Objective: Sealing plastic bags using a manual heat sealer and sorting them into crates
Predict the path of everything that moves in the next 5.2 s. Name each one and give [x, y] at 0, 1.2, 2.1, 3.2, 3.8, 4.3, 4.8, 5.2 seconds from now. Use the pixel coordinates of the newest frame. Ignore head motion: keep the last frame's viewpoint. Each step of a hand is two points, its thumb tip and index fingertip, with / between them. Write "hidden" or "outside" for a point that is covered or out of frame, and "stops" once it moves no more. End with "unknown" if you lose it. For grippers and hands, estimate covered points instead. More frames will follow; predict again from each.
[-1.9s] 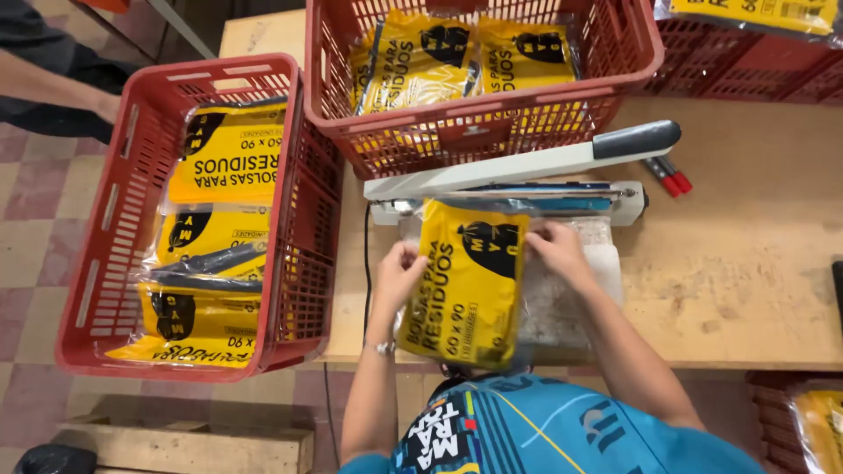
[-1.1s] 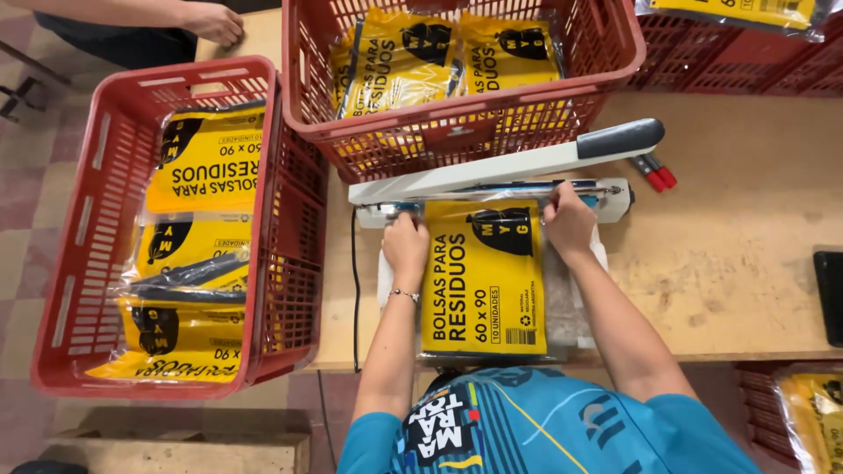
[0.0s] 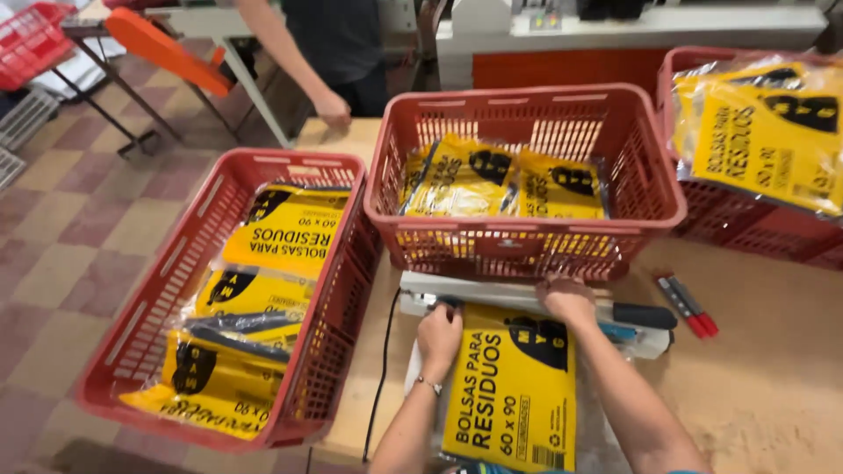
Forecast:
white heat sealer arm with dark grip: [533, 299] [534, 296] [549, 283] stops
yellow trash bag packet: [511, 384] [518, 387] [532, 385] [477, 390] [497, 192] [547, 186] stops
yellow trash bag packet: [287, 229] [287, 229] [282, 224] [280, 228] [272, 222] [281, 187] [527, 377] [528, 404]
yellow trash bag packet: hidden hidden hidden hidden hidden [312, 194] [589, 401] [593, 421]
left hand: [457, 310]/[452, 317] [334, 256]/[341, 244] [321, 234]/[326, 231] [318, 235]/[302, 232] [291, 240]/[291, 246] [248, 235]/[241, 245] [499, 452]/[501, 443] [498, 405]/[501, 389]
right hand: [537, 282]/[547, 285] [545, 274]/[554, 290] [540, 390]/[592, 389] [486, 397]/[495, 389] [513, 171]/[531, 170] [422, 297]/[406, 306] [576, 332]/[568, 340] [610, 358]/[621, 351]

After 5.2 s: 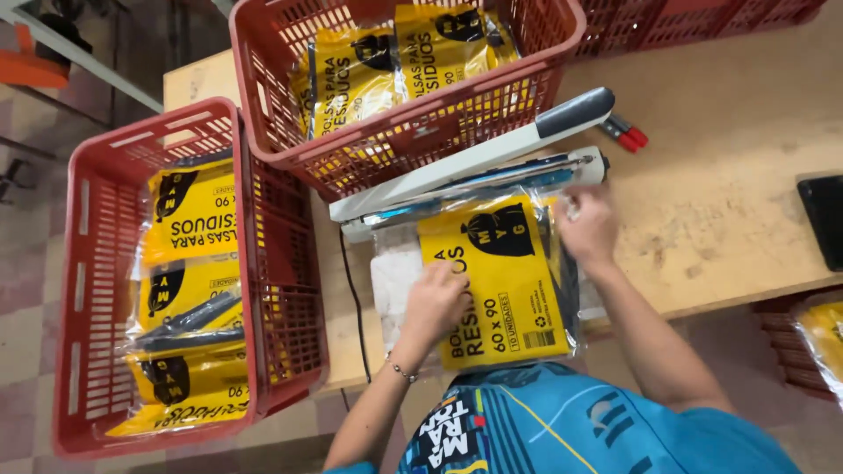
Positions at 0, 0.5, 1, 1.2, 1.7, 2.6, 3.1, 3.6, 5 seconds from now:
white heat sealer arm with dark grip: [474, 158] [474, 158] [474, 158] [474, 158] [474, 158] [474, 158] [468, 161] [466, 181] [466, 180]
yellow trash bag packet: [494, 280] [494, 289] [479, 307] [479, 302] [487, 281] [490, 268] stops
yellow trash bag packet: [558, 270] [531, 311] [504, 351] [504, 351] [504, 351] [504, 351] [504, 351] [504, 351] hidden
left hand: [468, 293]/[465, 278] [449, 285]/[417, 266] [411, 283]/[377, 270] [399, 275]/[403, 268] [416, 239]/[415, 230] [406, 218]/[398, 223] [405, 217]/[401, 225] [409, 216]/[403, 224] [424, 244]/[417, 255]
right hand: [554, 209]/[562, 198] [514, 214]/[523, 198] [478, 245]/[483, 242] [503, 247]/[518, 255] [530, 198]/[536, 185] [527, 178]/[532, 174] [459, 145]/[470, 143] [470, 156]/[489, 155] [468, 155]/[490, 159]

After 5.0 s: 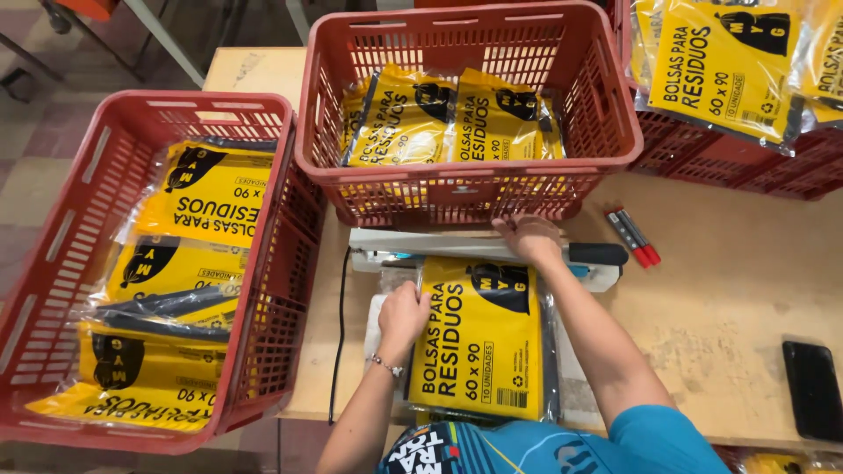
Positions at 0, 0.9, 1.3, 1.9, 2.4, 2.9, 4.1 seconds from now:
white heat sealer arm with dark grip: [487, 246] [506, 234] [506, 234] [506, 234] [506, 234] [506, 234] [493, 252]
yellow trash bag packet: [479, 337] [491, 337] [419, 124] [401, 127] stops
yellow trash bag packet: hidden [510, 392] [486, 358] [489, 360] [479, 366] [482, 350] [467, 344]
left hand: [430, 296]/[419, 305] [452, 353]/[448, 355] [356, 84]/[336, 107] [426, 299]/[415, 291] [432, 323]/[409, 295] [425, 283]/[419, 284] [390, 289]/[382, 295]
right hand: [497, 224]/[513, 232] [555, 348]/[556, 354] [539, 358]/[553, 345] [541, 335]/[564, 319] [529, 305]/[532, 305] [545, 278]/[562, 262] [507, 231]/[521, 238]

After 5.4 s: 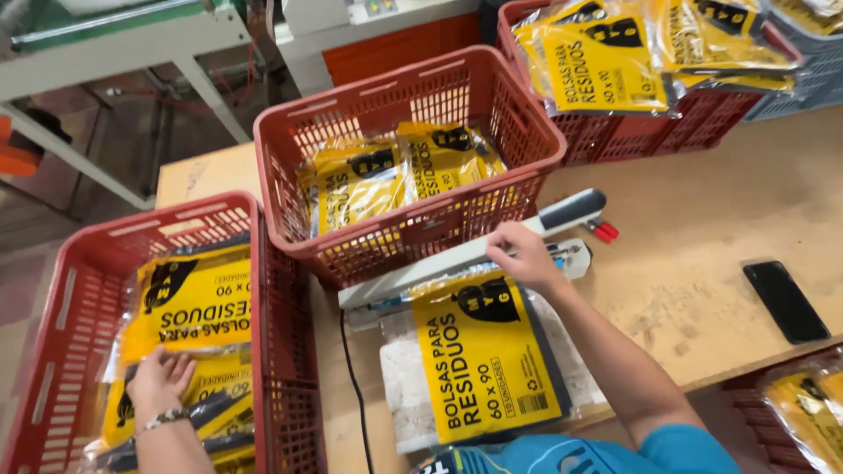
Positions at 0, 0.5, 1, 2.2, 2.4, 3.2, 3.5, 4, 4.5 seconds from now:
yellow trash bag packet: [485, 358] [484, 357] [470, 367] [472, 364] [464, 339] [458, 159] stops
yellow trash bag packet: [191, 300] [191, 304] [189, 305] [190, 309] [190, 309] [190, 309] [201, 296] [165, 292] [205, 267]
left hand: [164, 349]/[170, 352] [175, 333]/[173, 339] [169, 343]/[171, 345] [472, 321]/[473, 316] [461, 316]/[418, 326] [194, 343]/[167, 365] [162, 329]/[170, 335] [129, 283]/[137, 286] [155, 238]/[142, 240]
right hand: [488, 248]/[493, 257] [505, 342]/[541, 312] [499, 343]/[511, 343] [501, 376]/[503, 367] [495, 342]/[498, 339] [484, 99]/[491, 93] [512, 225]/[504, 224] [537, 324]/[533, 324] [509, 327]/[498, 329]

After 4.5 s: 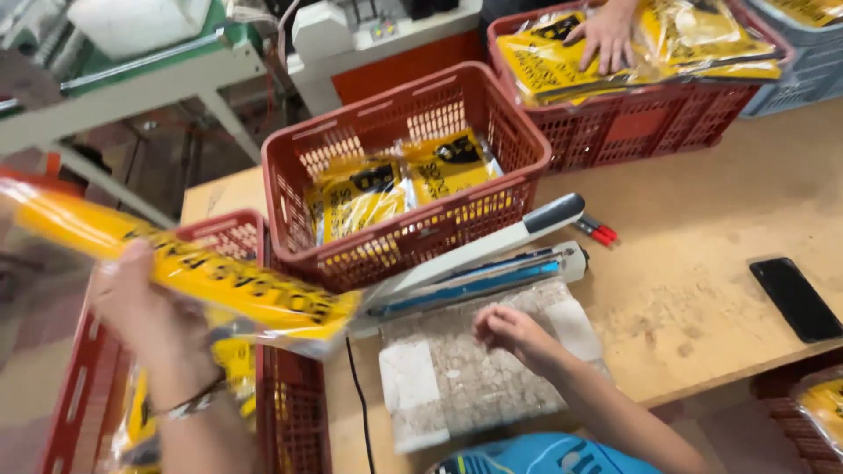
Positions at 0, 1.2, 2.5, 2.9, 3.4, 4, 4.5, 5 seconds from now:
white heat sealer arm with dark grip: [468, 255] [468, 255] [468, 255] [468, 255] [468, 255] [466, 272] [460, 282] [460, 283]
yellow trash bag packet: [184, 266] [495, 371] [491, 368] [487, 359] [488, 354] [485, 355] [481, 363] [483, 365]
left hand: [146, 244]/[135, 245] [450, 352]/[436, 344] [406, 324]/[398, 322] [407, 305]/[401, 317] [520, 341]/[487, 305] [517, 339]/[487, 306] [455, 349]/[429, 326] [418, 366]/[403, 368]
right hand: [488, 323]/[479, 327] [528, 331]/[542, 307] [524, 277]/[533, 270] [525, 271]/[532, 267] [516, 270]/[526, 265] [472, 242]/[489, 250] [476, 250]/[489, 256] [478, 251]/[490, 257]

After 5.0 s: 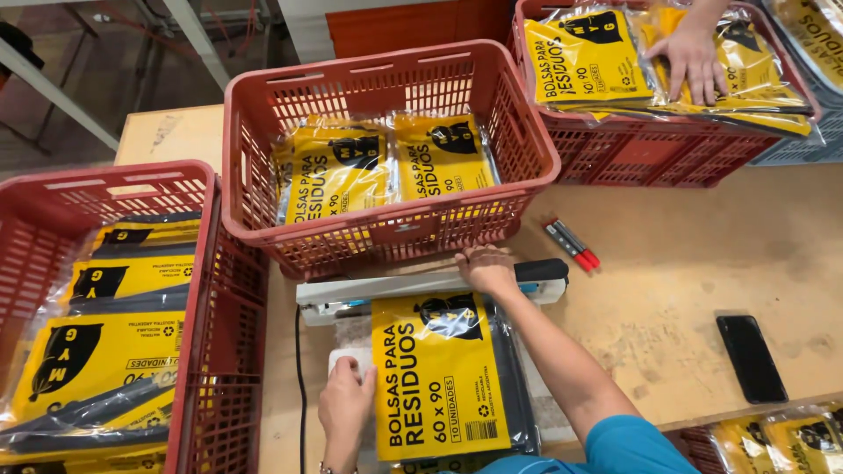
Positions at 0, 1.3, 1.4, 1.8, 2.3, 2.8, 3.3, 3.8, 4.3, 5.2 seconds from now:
white heat sealer arm with dark grip: [432, 283] [430, 280] [434, 280] [454, 269] stops
yellow trash bag packet: [441, 377] [439, 367] [441, 367] [448, 369] [380, 278] [419, 112] [335, 182] stops
yellow trash bag packet: [450, 465] [450, 465] [450, 465] [450, 465] [454, 414] [456, 408] [456, 401] [445, 405] [448, 394] [448, 375]
left hand: [372, 368]/[356, 367] [414, 358]/[388, 352] [416, 362]/[391, 357] [409, 379]/[397, 392] [347, 336]/[332, 332] [384, 113]/[371, 116] [386, 334]/[373, 329] [397, 362]/[384, 372] [386, 343]/[369, 342] [377, 329]/[376, 322]
right hand: [458, 255]/[468, 261] [453, 255]/[460, 258] [455, 251]/[456, 251] [493, 333]/[494, 327] [486, 381]/[490, 358] [514, 396]/[516, 381] [507, 356]/[522, 336] [496, 336]/[498, 335] [504, 309]/[514, 308] [497, 294]/[496, 284]

